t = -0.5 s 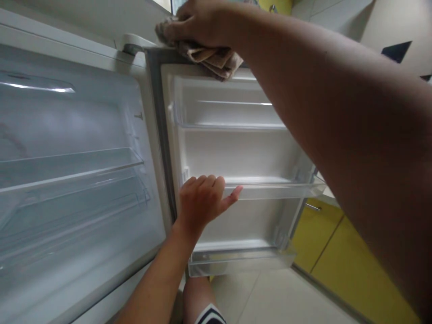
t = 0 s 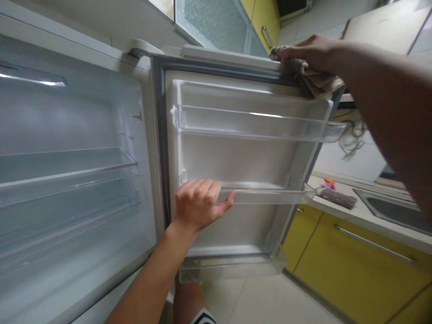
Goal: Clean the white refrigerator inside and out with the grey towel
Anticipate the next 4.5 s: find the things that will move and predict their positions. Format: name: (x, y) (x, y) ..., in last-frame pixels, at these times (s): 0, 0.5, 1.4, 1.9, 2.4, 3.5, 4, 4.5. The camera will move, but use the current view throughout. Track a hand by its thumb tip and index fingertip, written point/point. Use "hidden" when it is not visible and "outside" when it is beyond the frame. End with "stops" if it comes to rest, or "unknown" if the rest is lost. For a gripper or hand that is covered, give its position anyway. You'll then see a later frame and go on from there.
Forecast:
grey patterned towel: (312, 75) (253, 70) (306, 42) hidden hidden (203, 59) (160, 32) (81, 129)
white refrigerator door: (240, 171) (235, 174) (254, 177) (252, 181) (252, 180) (246, 178) (255, 183) (260, 187)
left hand: (234, 191)/(213, 199) (232, 190)/(214, 198) (224, 204)/(200, 209) (223, 204)/(199, 210) (221, 196)/(205, 204) (226, 187)/(217, 198) (220, 198)/(212, 198) (117, 145)/(65, 126)
right hand: (275, 51)/(287, 62) (215, 42)/(230, 57) (263, 45)/(270, 23) unknown

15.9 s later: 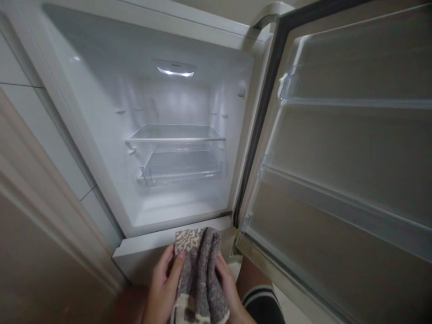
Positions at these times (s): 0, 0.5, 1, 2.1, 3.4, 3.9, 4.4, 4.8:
grey patterned towel: (199, 273) (203, 268) (194, 263) (218, 285) (223, 286) (202, 166) (171, 157) (157, 153)
clear plastic fridge drawer: (181, 168) (181, 168) (181, 168) (183, 170) (180, 215) (176, 205) (175, 198) (175, 198)
left hand: (185, 250)/(184, 244) (185, 260)/(176, 247) (185, 258)/(186, 254) (177, 189)/(176, 177) (172, 231)/(177, 218) (164, 221)/(171, 216) (158, 237)/(163, 219) (155, 235)/(163, 219)

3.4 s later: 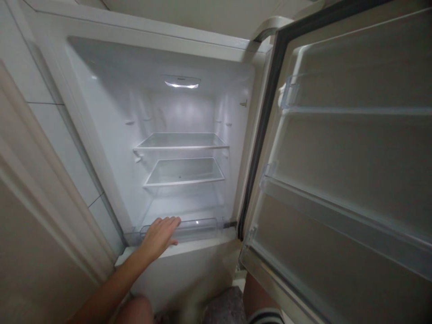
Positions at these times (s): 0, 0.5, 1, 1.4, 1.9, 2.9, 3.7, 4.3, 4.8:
grey patterned towel: (225, 309) (204, 175) (176, 165) (163, 161) (170, 179) (197, 157) (179, 171) (204, 158) (180, 159)
clear plastic fridge drawer: (182, 225) (178, 213) (176, 205) stops
left hand: (173, 241)/(179, 228) (167, 230)/(174, 225) (159, 247)/(166, 228) (157, 245)/(166, 228) (158, 244)/(166, 228) (160, 244)/(167, 227) (157, 245)/(166, 227) (162, 255)/(166, 227) (163, 263)/(167, 229)
right hand: (242, 270)/(248, 255) (192, 193)/(189, 180) unknown

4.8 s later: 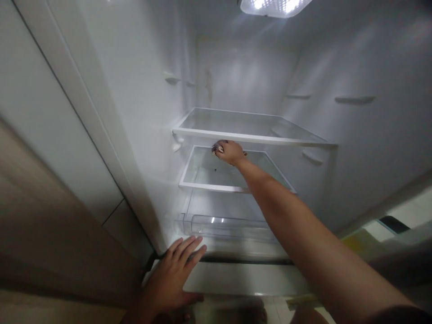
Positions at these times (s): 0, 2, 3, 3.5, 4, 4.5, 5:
grey patterned towel: (221, 148) hidden (232, 160) (261, 138) (214, 126) (202, 157) (272, 174)
left hand: (201, 298)/(206, 248) (201, 290)/(207, 249) (200, 284)/(207, 249) (201, 294)/(207, 247) (191, 258)/(204, 247) (198, 288)/(205, 247) (202, 283)/(208, 250)

